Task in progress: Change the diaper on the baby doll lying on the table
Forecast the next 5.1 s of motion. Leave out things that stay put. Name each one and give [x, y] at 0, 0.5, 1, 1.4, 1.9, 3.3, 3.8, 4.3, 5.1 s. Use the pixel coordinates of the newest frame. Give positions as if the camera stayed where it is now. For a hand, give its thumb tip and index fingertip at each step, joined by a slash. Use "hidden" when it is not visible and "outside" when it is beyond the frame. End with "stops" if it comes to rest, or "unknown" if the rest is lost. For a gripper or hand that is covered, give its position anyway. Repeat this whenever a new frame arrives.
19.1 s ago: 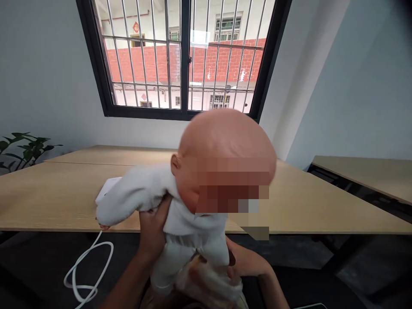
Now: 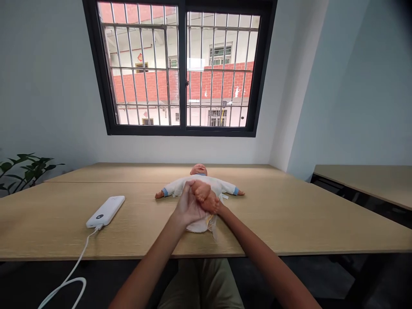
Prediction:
white disposable diaper: hidden [197, 212] [194, 217] [194, 217] [196, 216] [200, 196] stops
left hand: [197, 181]/[207, 187] [189, 214]/[200, 219] [173, 222]/[170, 212] [175, 219]/[174, 207] [173, 216]/[179, 199] [193, 185]/[188, 190] [195, 184]/[196, 183] [215, 209]/[222, 198] [206, 190]/[208, 182]

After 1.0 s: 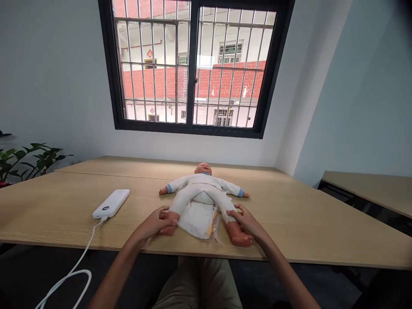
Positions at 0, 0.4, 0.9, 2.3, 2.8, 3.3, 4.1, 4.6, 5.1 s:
white disposable diaper: [198, 216] [198, 216] [200, 215] [204, 195] [205, 195] [204, 194] [203, 195] [201, 193] [200, 193]
left hand: [177, 219]/[175, 209] [179, 216]/[178, 204] [177, 213]/[183, 196] [198, 184]/[193, 188] [200, 183]/[201, 181] [219, 209]/[227, 199] [211, 190]/[213, 182] [217, 203]/[221, 194] [215, 203]/[221, 195]
right hand: [228, 210]/[230, 207] [221, 219]/[216, 205] [214, 237]/[205, 222] unknown

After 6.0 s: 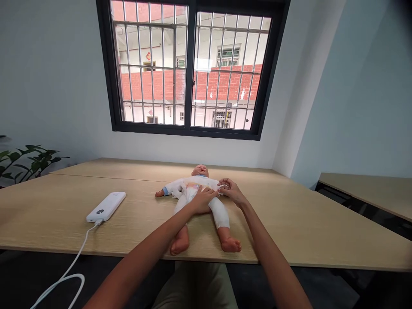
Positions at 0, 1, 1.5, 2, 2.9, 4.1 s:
left hand: [211, 208]/[219, 199] [210, 214]/[220, 207] [210, 214]/[220, 199] [211, 209]/[209, 191] [177, 196]/[175, 190] [175, 185]/[173, 185]
right hand: [219, 191]/[220, 183] [211, 187]/[208, 179] [213, 176]/[212, 178] [214, 180]/[212, 181] [211, 174]/[211, 176] [181, 185]/[179, 181]

